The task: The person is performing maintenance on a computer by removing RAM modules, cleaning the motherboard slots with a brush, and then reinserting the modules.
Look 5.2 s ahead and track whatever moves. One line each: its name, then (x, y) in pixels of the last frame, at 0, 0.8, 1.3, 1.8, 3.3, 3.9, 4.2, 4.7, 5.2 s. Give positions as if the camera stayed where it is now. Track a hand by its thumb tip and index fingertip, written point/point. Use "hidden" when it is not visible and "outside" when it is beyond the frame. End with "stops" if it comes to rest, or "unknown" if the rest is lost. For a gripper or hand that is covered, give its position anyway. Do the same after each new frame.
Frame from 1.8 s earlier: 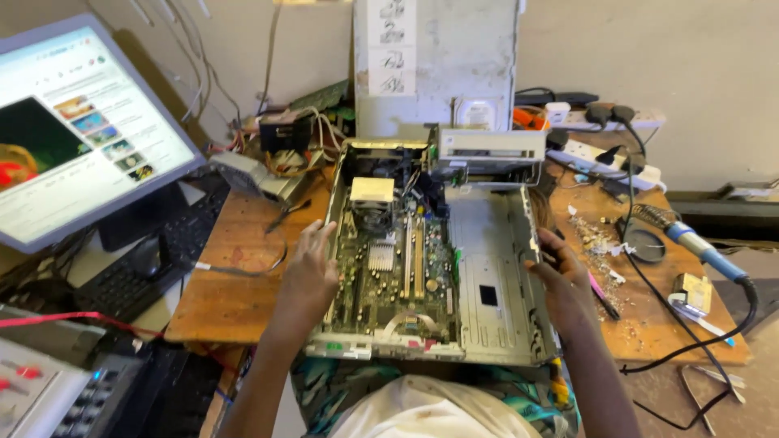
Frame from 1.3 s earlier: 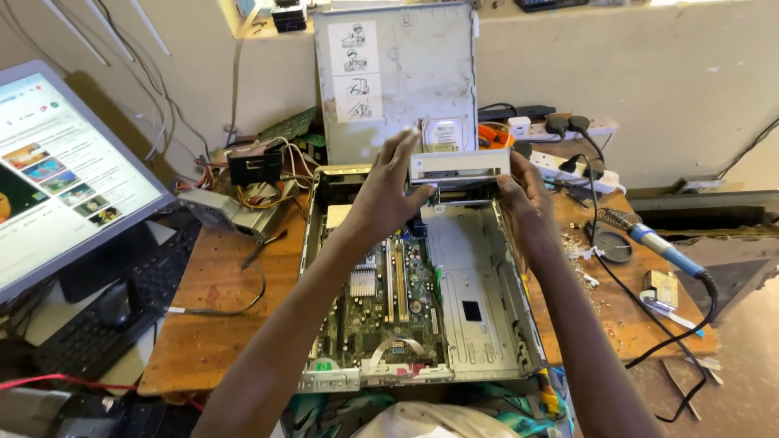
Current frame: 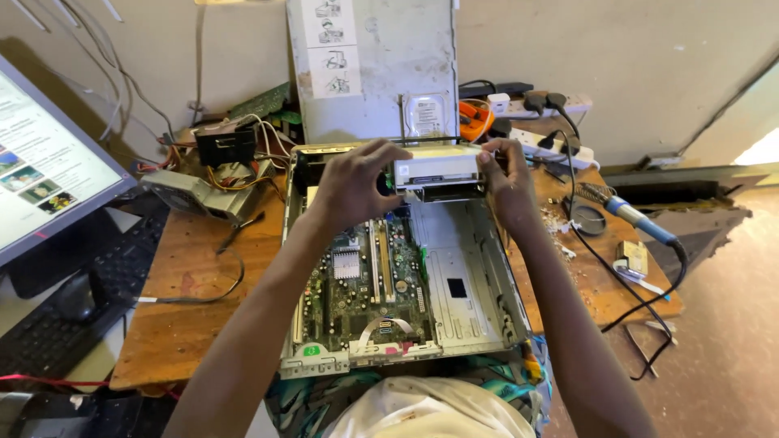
hinged optical drive cage: (439, 172) (433, 165) (433, 143) stops
yellow-handled brush: (529, 368) (529, 368) (529, 368) (529, 368) (474, 263) (483, 240) (544, 237) (555, 267) (478, 253)
left hand: (403, 194)/(408, 156) (396, 183)/(404, 144) (398, 147)/(397, 115) (395, 142)/(379, 102) (383, 154)/(378, 141) (387, 158)/(378, 144) (383, 155)/(374, 147) (378, 152)/(378, 155) (386, 154)/(381, 148)
right hand: (480, 154)/(484, 149) (470, 137)/(475, 138) (472, 100)/(473, 107) (486, 100)/(490, 103) (450, 287)/(456, 276) (462, 233)/(453, 215) (503, 252)/(518, 291) (528, 271)/(536, 310) (441, 240)/(446, 215)

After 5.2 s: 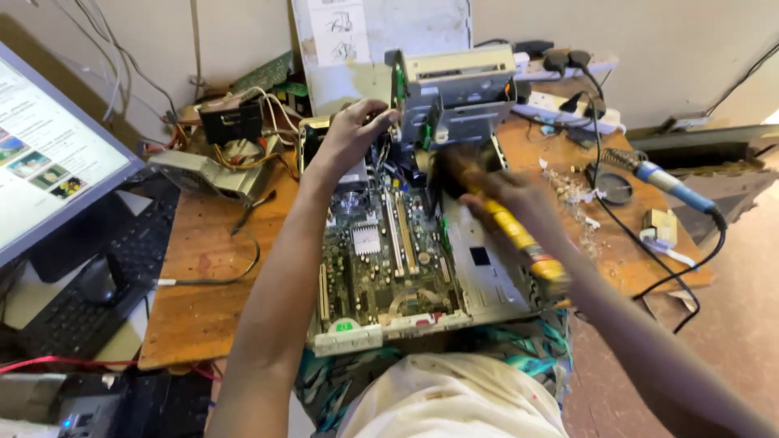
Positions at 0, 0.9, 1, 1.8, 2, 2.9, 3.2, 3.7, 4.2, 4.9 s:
yellow-handled brush: (499, 219) (494, 208) (493, 211) (619, 142) (646, 144) (625, 149) (607, 159) (651, 151) (555, 176) (551, 183)
pink and black toothbrush: (564, 224) (564, 224) (564, 224) (564, 224) (564, 224) (564, 224) (564, 224) (564, 224) (564, 224) (529, 144)
left hand: (398, 117)/(392, 110) (397, 120)/(392, 112) (395, 119)/(392, 112) (399, 133)/(382, 82) (401, 127)/(380, 87) (401, 127)/(381, 88) (403, 131)/(381, 87) (405, 133)/(379, 86) (405, 138)/(390, 92) (418, 136)/(395, 82)
right hand: (460, 207)/(465, 180) (473, 207)/(464, 189) (474, 212)/(475, 212) (606, 143)/(572, 141) (614, 107)/(626, 78) (580, 105)/(590, 106) (559, 125)/(566, 119) (606, 118)/(594, 117) (568, 187)/(540, 164) (539, 208)/(558, 209)

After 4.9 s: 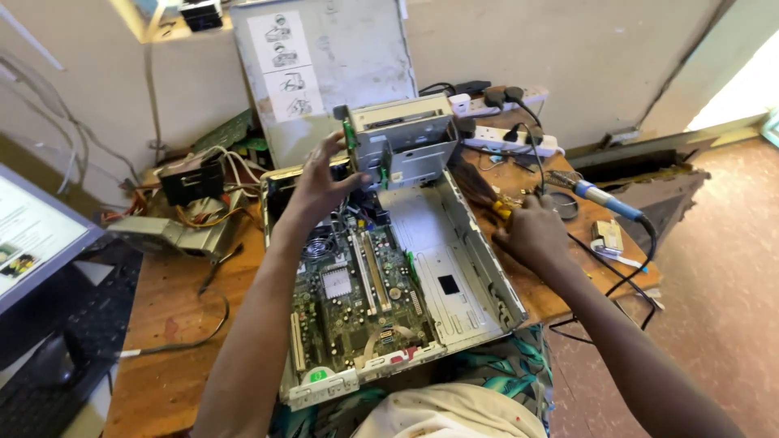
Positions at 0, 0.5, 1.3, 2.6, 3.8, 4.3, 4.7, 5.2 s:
hinged optical drive cage: (402, 141) (392, 137) (398, 133) (398, 131) (402, 151) (402, 168) (407, 178) (408, 179)
yellow-handled brush: (503, 209) (465, 199) stops
pink and black toothbrush: (464, 185) (428, 130) (418, 124) (452, 116) (422, 161) (465, 152) (478, 153) (447, 147)
left hand: (374, 179)/(346, 132) (380, 146)/(354, 131) (377, 144)/(352, 131) (377, 137)/(353, 129) (383, 171)/(355, 132) (378, 192)/(356, 154) (375, 211)/(359, 167) (370, 216)/(358, 175)
right hand: (497, 233)/(514, 231) (438, 142)/(435, 124) (447, 123)/(452, 128) (476, 119)/(457, 115) (428, 173)/(427, 164) (472, 164)/(471, 157) (490, 169)/(489, 163) (469, 161)/(459, 160)

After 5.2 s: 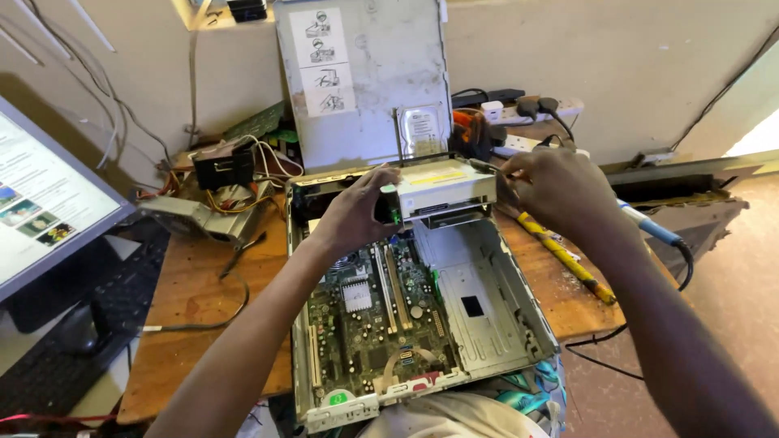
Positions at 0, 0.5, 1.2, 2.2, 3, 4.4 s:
hinged optical drive cage: (446, 192) (446, 189) (445, 183) (438, 181) (440, 173) (435, 150)
pink and black toothbrush: (502, 170) (453, 156) (498, 161) (501, 154) (502, 147) (483, 193)
left hand: (401, 226)/(394, 184) (393, 222)/(394, 179) (404, 212)/(393, 166) (405, 205)/(391, 155) (415, 202)/(388, 160) (413, 177)/(390, 165)
right hand: (515, 183)/(503, 179) (479, 153)/(458, 158) (512, 181)/(504, 171) (461, 187)/(486, 194) (461, 167)/(482, 158) (497, 219)/(499, 207)

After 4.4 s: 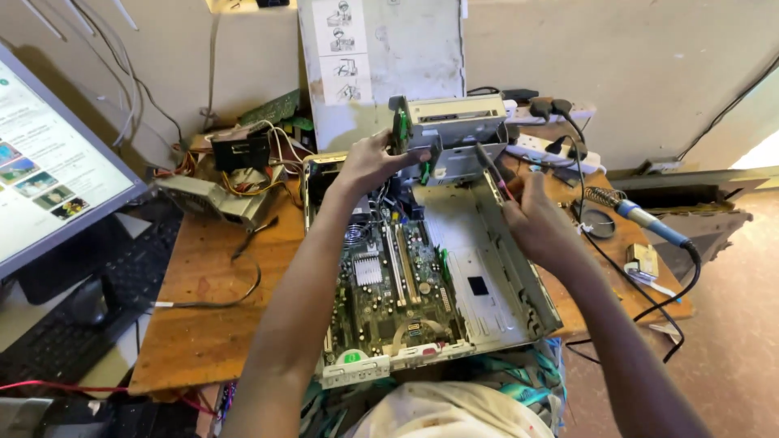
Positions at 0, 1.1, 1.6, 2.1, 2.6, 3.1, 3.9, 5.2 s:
open desktop computer case: (424, 264) (430, 265) (424, 218) (421, 218) (430, 218) (460, 222) (451, 240) (428, 232)
hinged optical drive cage: (453, 139) (455, 134) (480, 99) (516, 105) (568, 114) (568, 100) (539, 100) (463, 88)
pink and black toothbrush: (498, 178) (534, 246) (550, 227) (569, 238) (578, 247) (564, 297) (530, 327) (530, 310)
left hand: (432, 163)/(408, 154) (441, 156)/(405, 129) (455, 115)/(413, 70) unknown
right hand: (510, 202)/(512, 192) (528, 271)/(541, 276) (534, 243)/(539, 235) (552, 245)/(564, 231) (566, 261)/(577, 245) (563, 311)/(560, 298) (542, 349)/(534, 335) (545, 336)/(546, 322)

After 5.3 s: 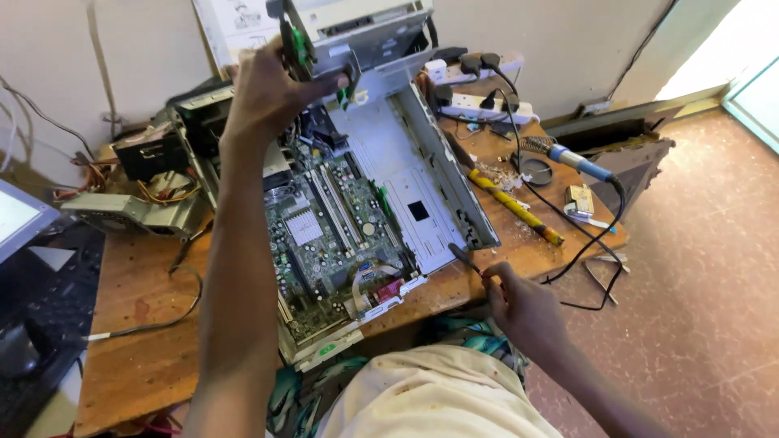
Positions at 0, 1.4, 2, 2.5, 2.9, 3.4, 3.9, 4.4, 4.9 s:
open desktop computer case: (349, 207) (368, 228) (369, 234) stops
hinged optical drive cage: (363, 46) (364, 77) (363, 83) (362, 82) (361, 87) (363, 90) (359, 91) (363, 97) (364, 97)
pink and black toothbrush: (476, 269) (476, 287) (497, 285) (480, 294) (487, 284) (496, 286) (486, 290) (497, 291) (508, 284)
left hand: (346, 85)/(313, 58) (350, 114)/(325, 83) (351, 114)/(327, 87) (349, 119)/(321, 84) stops
right hand: (491, 290)/(489, 273) (502, 295)/(487, 286) (528, 299)/(506, 288) (504, 300)/(493, 290) (513, 298)/(499, 291) (522, 298)/(511, 291) (510, 303)/(496, 297) (513, 306)/(503, 294) (534, 306)/(517, 295)

